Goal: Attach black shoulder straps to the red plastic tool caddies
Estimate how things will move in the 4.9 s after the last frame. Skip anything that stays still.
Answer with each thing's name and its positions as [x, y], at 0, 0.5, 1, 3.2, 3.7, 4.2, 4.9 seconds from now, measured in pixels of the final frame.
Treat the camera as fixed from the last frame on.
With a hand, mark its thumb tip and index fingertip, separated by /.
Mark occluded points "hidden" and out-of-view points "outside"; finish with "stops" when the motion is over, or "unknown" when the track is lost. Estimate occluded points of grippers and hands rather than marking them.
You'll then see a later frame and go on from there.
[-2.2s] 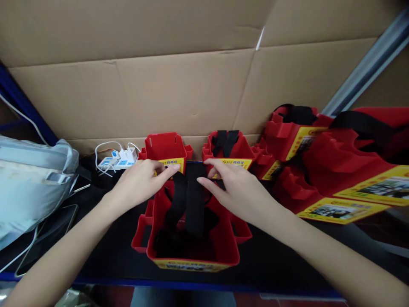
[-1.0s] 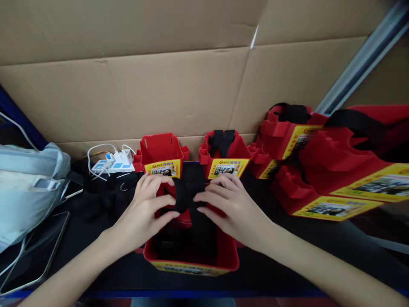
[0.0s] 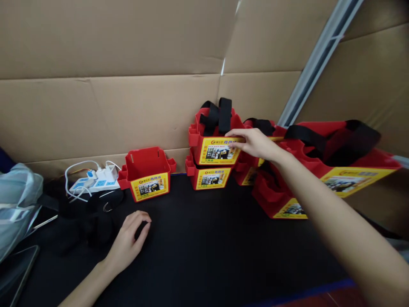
left hand: [148, 224]/[151, 221] [159, 224]/[164, 216] [207, 193]/[196, 168] unknown
right hand: [228, 144]/[225, 138] [225, 147]/[215, 138] [214, 190]/[211, 173] unknown

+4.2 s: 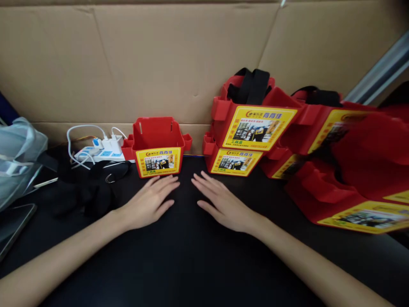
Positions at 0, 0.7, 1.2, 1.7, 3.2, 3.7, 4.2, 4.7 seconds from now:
red plastic tool caddy: [157, 148] [158, 148] [194, 210] [208, 220] stops
black shoulder strap: [83, 198] [83, 198] [83, 198] [169, 142] [191, 147] [194, 154] [194, 153] [223, 152]
left hand: [172, 197]/[179, 182] [145, 160]/[152, 150] [110, 183]/[126, 168] [168, 140]/[175, 142] [176, 151]/[169, 151] [173, 154]/[169, 159] [175, 156]/[172, 157] [204, 162]/[209, 157]
right hand: [204, 199]/[194, 178] [203, 195]/[197, 175] [231, 178]/[222, 158] [198, 156]/[189, 142] [214, 159]/[212, 154] [217, 162]/[221, 167] [210, 161]/[210, 165] [213, 155]/[203, 159]

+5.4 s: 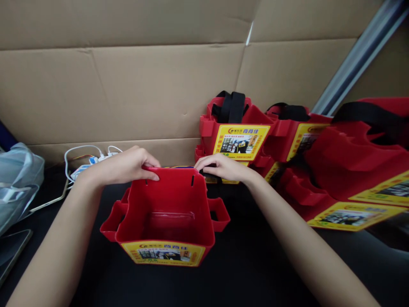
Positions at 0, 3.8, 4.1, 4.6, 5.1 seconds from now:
black shoulder strap: [214, 181] [217, 181] [225, 189] [221, 187] [214, 184]
left hand: [157, 178]/[150, 182] [163, 195]/[167, 183] [182, 172]/[193, 172] [165, 171]/[182, 171] [165, 172]/[183, 172]

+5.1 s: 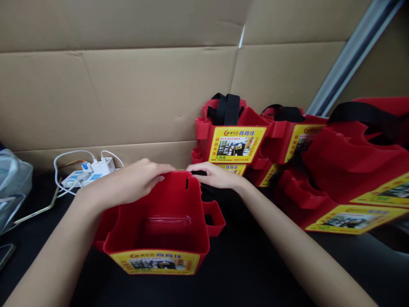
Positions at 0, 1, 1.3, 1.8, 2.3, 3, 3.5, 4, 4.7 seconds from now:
black shoulder strap: [211, 189] [218, 199] [202, 174] [190, 184] [188, 197] [186, 182] [165, 187] [151, 201] [124, 227]
left hand: [159, 178]/[178, 177] [167, 175]/[181, 171] [189, 184]/[175, 194] [185, 191]/[181, 200] [176, 217]/[169, 231] [185, 190]/[180, 187] [159, 196]/[157, 180] unknown
right hand: [189, 177]/[185, 181] [189, 177]/[183, 183] [191, 176]/[184, 182] [193, 181]/[179, 176] [188, 177]/[177, 177] [186, 175]/[181, 179] [186, 175]/[187, 182] [186, 175]/[191, 183] [188, 174]/[187, 182]

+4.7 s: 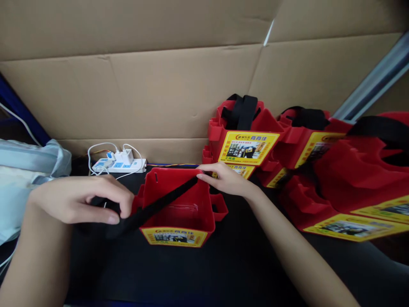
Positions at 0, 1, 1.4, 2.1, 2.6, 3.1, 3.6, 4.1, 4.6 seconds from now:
red plastic tool caddy: [178, 207] [161, 203] [161, 203] [161, 203] [173, 205] [174, 207] [173, 210] [175, 212] [178, 213]
black shoulder strap: [150, 211] [113, 218] [156, 164] [148, 228] [141, 238] [139, 222] [149, 218] [167, 231] [176, 201]
left hand: [119, 214]/[119, 224] [110, 146]/[109, 152] [145, 211]/[144, 237] [148, 165]/[149, 168] [156, 174]/[156, 170] [162, 178]/[156, 183] [158, 177]/[148, 188] stops
right hand: [199, 174]/[198, 179] [170, 202]/[158, 185] [159, 147]/[151, 155] [153, 169]/[159, 180] [164, 169]/[158, 173] [161, 171]/[162, 176] [170, 165]/[159, 148] [178, 165]/[173, 164] [171, 161]/[166, 158]

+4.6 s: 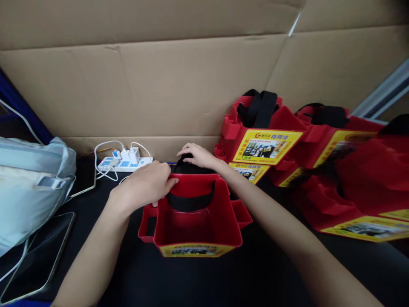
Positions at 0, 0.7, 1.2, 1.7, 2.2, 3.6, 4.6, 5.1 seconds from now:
red plastic tool caddy: [195, 216] [194, 219] [187, 241] [187, 241] [187, 241] [187, 241] [190, 256] [197, 225]
black shoulder strap: [190, 202] [193, 186] [190, 205] [189, 207] [190, 208] [192, 209] [215, 225] [209, 192]
left hand: [178, 180]/[167, 190] [185, 195]/[189, 188] [182, 163]/[184, 162] [176, 172]/[171, 174] [173, 162]/[168, 164] [180, 125]/[178, 128] [197, 217]/[202, 215] [201, 193]/[192, 186]
right hand: [183, 160]/[177, 157] [209, 168]/[204, 169] [213, 174]/[205, 178] [209, 202]/[205, 196] [204, 172]/[200, 169] [187, 163]/[189, 142] [225, 218]/[210, 204] [211, 183]/[197, 179]

